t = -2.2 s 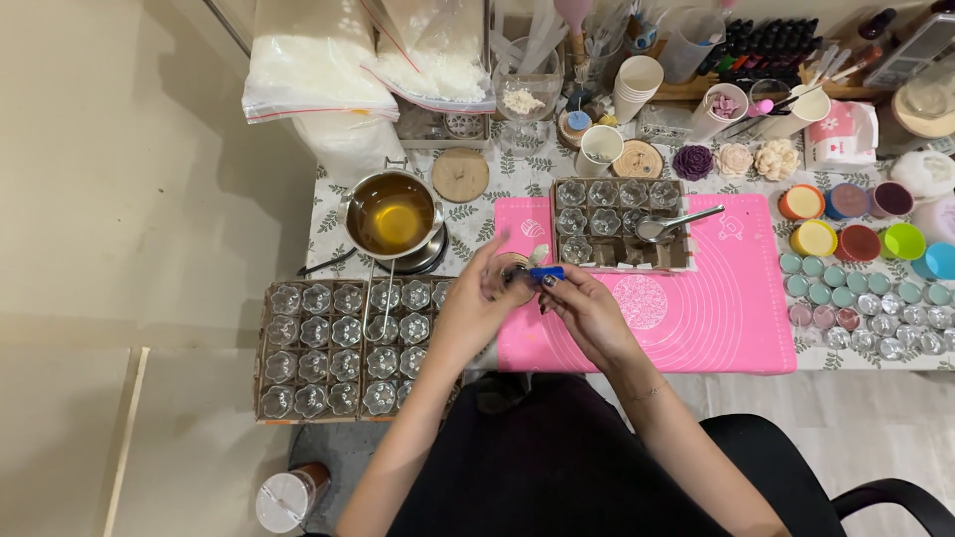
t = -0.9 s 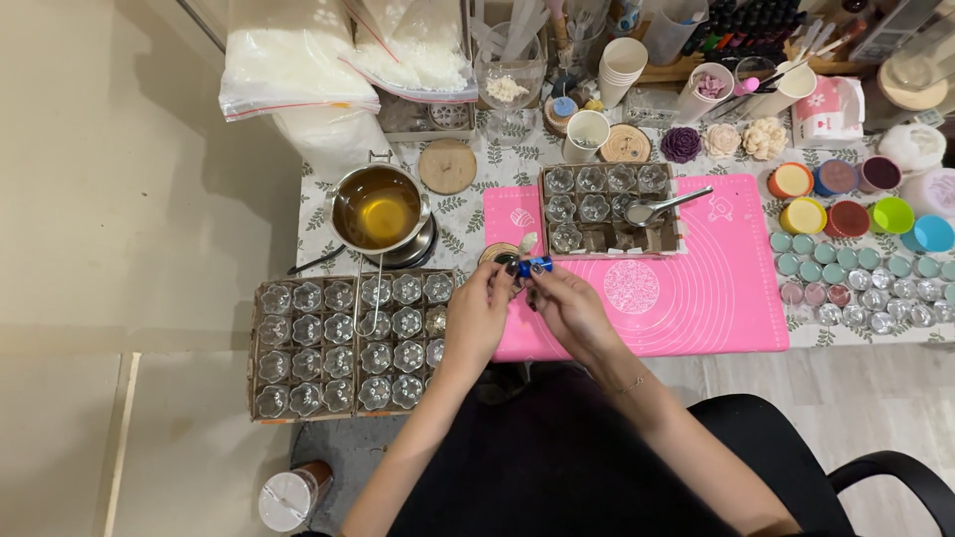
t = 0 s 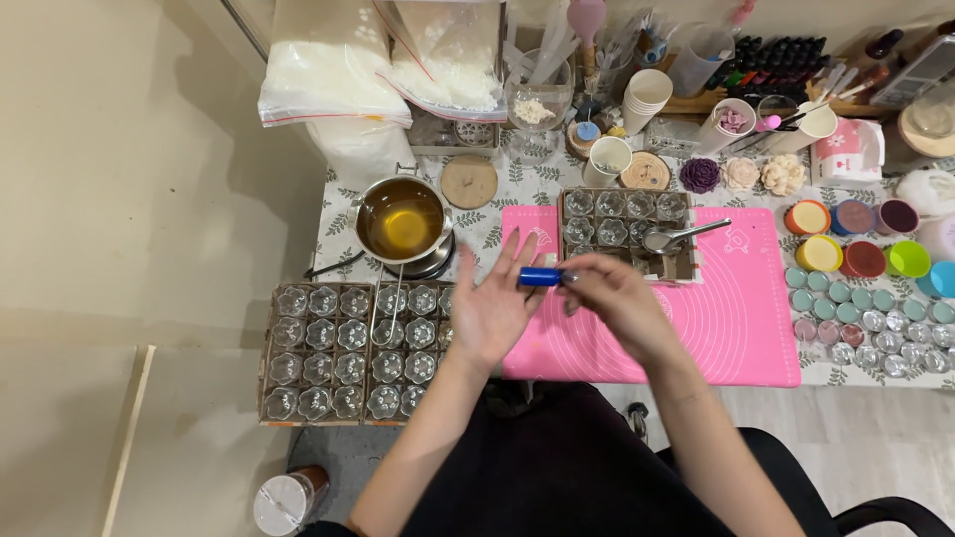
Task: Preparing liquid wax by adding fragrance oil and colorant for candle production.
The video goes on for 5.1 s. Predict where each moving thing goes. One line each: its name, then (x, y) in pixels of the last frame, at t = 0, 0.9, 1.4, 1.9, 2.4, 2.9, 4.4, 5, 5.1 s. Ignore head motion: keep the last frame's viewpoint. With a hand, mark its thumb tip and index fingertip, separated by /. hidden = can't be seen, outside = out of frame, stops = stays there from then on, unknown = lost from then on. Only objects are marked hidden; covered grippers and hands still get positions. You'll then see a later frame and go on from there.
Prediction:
small blue dye bottle with black cap: (543, 277) (546, 298) (700, 202) (749, 87) hidden hidden hidden hidden hidden
gold stirring spoon with white handle: (529, 261) (529, 261) (529, 261) (529, 261) (529, 261) (529, 261) (510, 287) (502, 288) (498, 289)
left hand: (478, 252)/(523, 233) (477, 235)/(544, 225) (566, 220)/(615, 214) (582, 193)/(608, 177) (570, 190)/(590, 176) (499, 205)/(512, 205) (485, 324)/(470, 288) (483, 324)/(465, 294) (482, 324)/(463, 293)
right hand: (585, 278)/(572, 268) (587, 294)/(580, 285) (737, 214)/(731, 199) (765, 81)/(768, 66) (728, 94)/(737, 90) (732, 165)/(734, 162) (514, 286)/(510, 278) (502, 289)/(497, 280) (503, 288)/(499, 279)

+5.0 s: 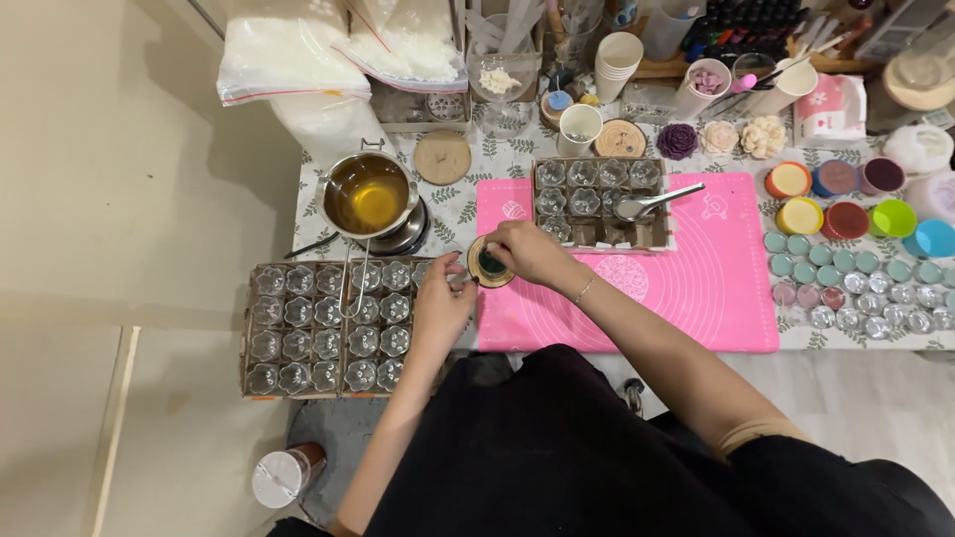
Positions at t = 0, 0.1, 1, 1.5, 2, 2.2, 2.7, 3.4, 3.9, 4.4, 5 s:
small glass of dark green wax: (491, 261) (491, 261) (489, 259) (483, 255) (480, 252) (485, 253) (486, 228) (500, 167) (505, 174) (523, 207) (545, 241)
gold stirring spoon with white handle: (492, 251) (489, 253) (497, 249) (493, 247) (485, 242) (490, 242) (485, 211) (499, 122) (502, 109) (526, 191) (558, 230)
left hand: (472, 284)/(454, 256) (471, 284)/(453, 255) (516, 277)/(470, 232) (496, 276)/(469, 218) (496, 275)/(470, 214) (498, 270)/(470, 212) (500, 250)/(465, 157) (495, 185)/(483, 7) (502, 196)/(492, 18) (535, 239)/(519, 108) (557, 267)/(533, 171)
right hand: (490, 251)/(486, 243) (492, 250)/(487, 241) (495, 245)/(490, 239) (489, 245)/(483, 240) (483, 239)/(478, 234) (483, 240)/(479, 235) (484, 206)/(478, 197) (487, 113)/(487, 94) (495, 112)/(489, 82) (524, 185)/(520, 169) (560, 229)/(556, 217)

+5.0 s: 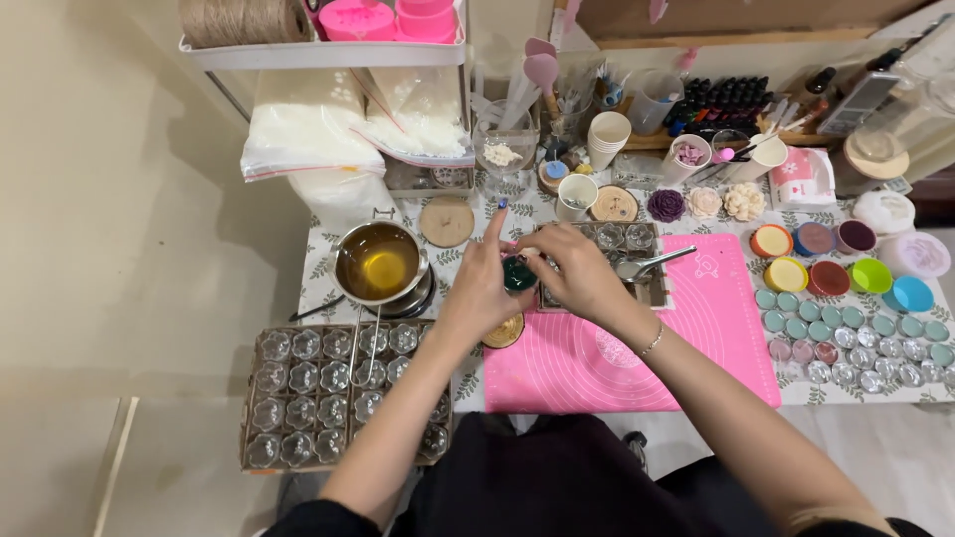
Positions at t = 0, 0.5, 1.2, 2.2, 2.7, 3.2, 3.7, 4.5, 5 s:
small glass of dark green wax: (518, 274) (517, 285) (516, 290) (494, 324) stops
gold stirring spoon with white handle: (527, 255) (526, 267) (523, 274) (525, 311) (528, 317) (524, 351) (485, 360) (473, 355) (474, 351)
white paper tissue: (801, 164) (801, 164) (801, 164) (801, 164) (801, 164) (801, 164) (801, 164) (810, 196) (835, 167)
left hand: (530, 296)/(503, 209) (531, 308)/(498, 224) (531, 310)/(499, 235) (506, 342)/(473, 289) (499, 356)/(474, 335) (509, 356)/(527, 358) (477, 366)/(495, 368) (462, 361)/(479, 363) (460, 356)/(479, 357)
right hand: (530, 258)/(525, 248) (525, 269)/(522, 261) (526, 278)/(522, 267) (534, 318)/(526, 304) (542, 330)/(532, 311) (541, 364)/(531, 336) (747, 246)/(757, 237) (816, 201)/(842, 194) (867, 165)/(881, 161)

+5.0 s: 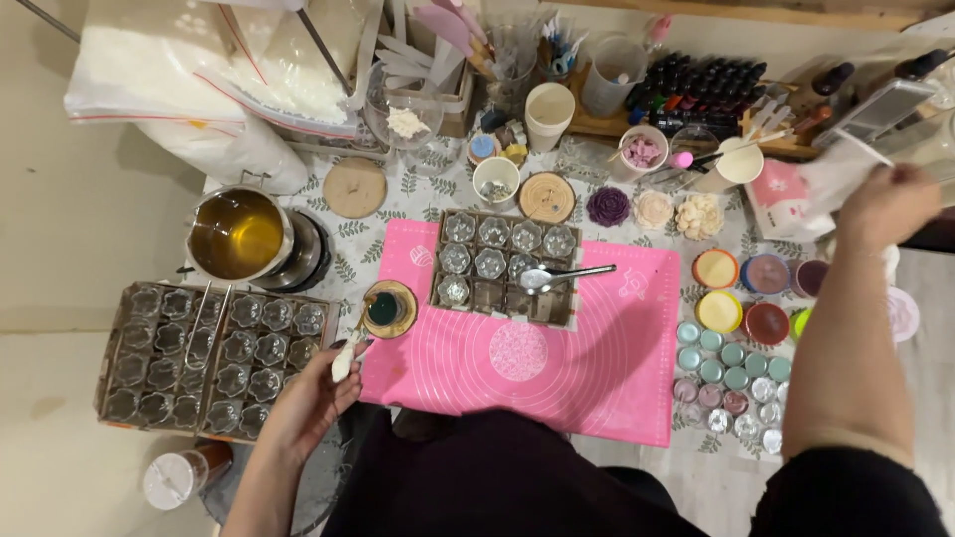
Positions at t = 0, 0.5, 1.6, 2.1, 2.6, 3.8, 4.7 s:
gold stirring spoon with white handle: (351, 343) (351, 346) (356, 352) (368, 371) (381, 320) (385, 338) (389, 346)
white paper tissue: (840, 172) (876, 185) (587, 333) (464, 323) (365, 330) (392, 297) (414, 321)
left hand: (330, 350)/(358, 349) (331, 352)/(357, 353) (335, 363)/(365, 360) (353, 375)/(372, 371) (368, 368)/(377, 354) (378, 355)/(376, 345) (362, 371)/(363, 363)
right hand: (880, 175)/(898, 172) (937, 180)/(903, 188) (600, 331)/(595, 322) (506, 335)/(486, 315) (424, 310)/(405, 300) (436, 298)/(422, 296) (453, 310)/(457, 324)

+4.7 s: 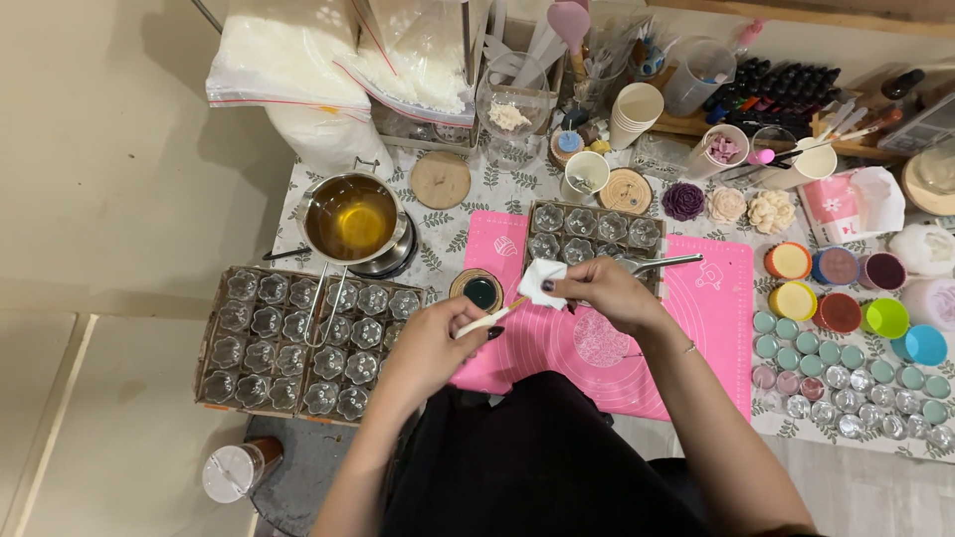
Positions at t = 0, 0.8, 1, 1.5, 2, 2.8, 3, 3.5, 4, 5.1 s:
gold stirring spoon with white handle: (506, 312) (492, 295) (520, 301) (518, 293) (524, 295) (537, 268) (537, 268) (536, 290) (466, 232) (441, 222)
white paper tissue: (543, 282) (536, 261) (544, 242) (538, 249) (544, 253) (587, 225) (577, 227) (583, 241) (688, 247) (636, 276)
left hand: (483, 333)/(481, 327) (477, 320)/(476, 311) (515, 328)/(512, 324) (511, 318)/(512, 311) (512, 319)/(512, 314) (518, 305)/(518, 296) (520, 305)/(520, 296) (522, 314)/(521, 304) (450, 249)/(462, 252) (444, 251)/(441, 251)
right hand: (552, 286)/(553, 300) (539, 275)/(530, 275) (550, 254)/(539, 252) (543, 267)/(529, 274) (556, 261)/(543, 263) (593, 235)/(574, 230) (594, 241)/(574, 236) (580, 247)/(570, 245) (677, 256)/(683, 257) (631, 289)/(631, 279)

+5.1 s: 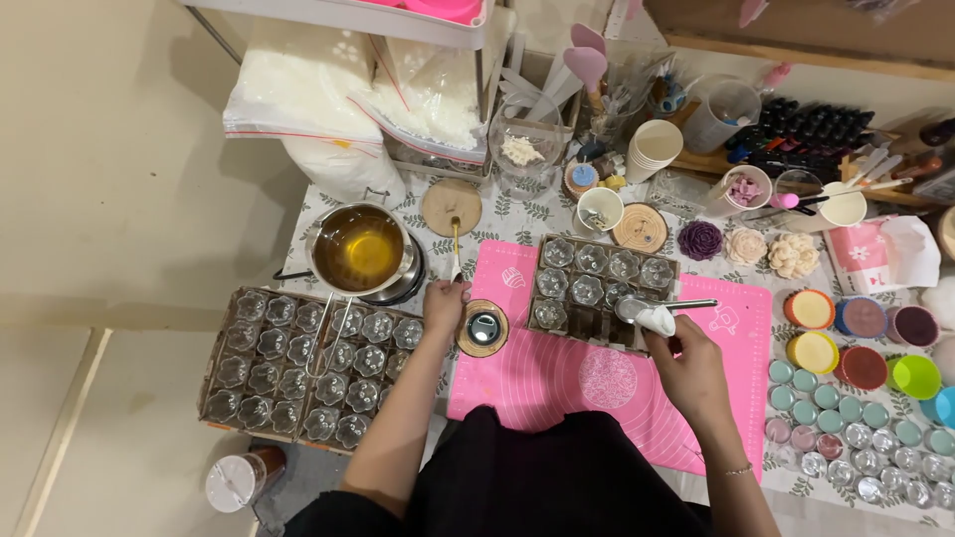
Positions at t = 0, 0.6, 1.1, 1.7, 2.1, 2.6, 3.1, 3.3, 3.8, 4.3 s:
gold stirring spoon with white handle: (455, 254) (459, 247) (511, 269) stops
white paper tissue: (654, 319) (638, 318) (670, 318) (763, 408) (931, 508) (888, 438) hidden hidden hidden hidden
left hand: (457, 281)/(454, 281) (458, 281)/(450, 277) (484, 315)/(473, 294) (756, 408)/(762, 393) (933, 488)/outside outside (914, 396)/(904, 377) outside (861, 485)/(874, 446) (561, 450)/(547, 418)
right hand: (649, 333)/(649, 322) (634, 334)/(635, 325) (669, 335)/(660, 326) (775, 429)/(764, 408) (914, 520)/(908, 504) (902, 452)/(894, 441) (941, 488)/(938, 490) outside (884, 409)/(849, 392) (755, 319)/(746, 331)

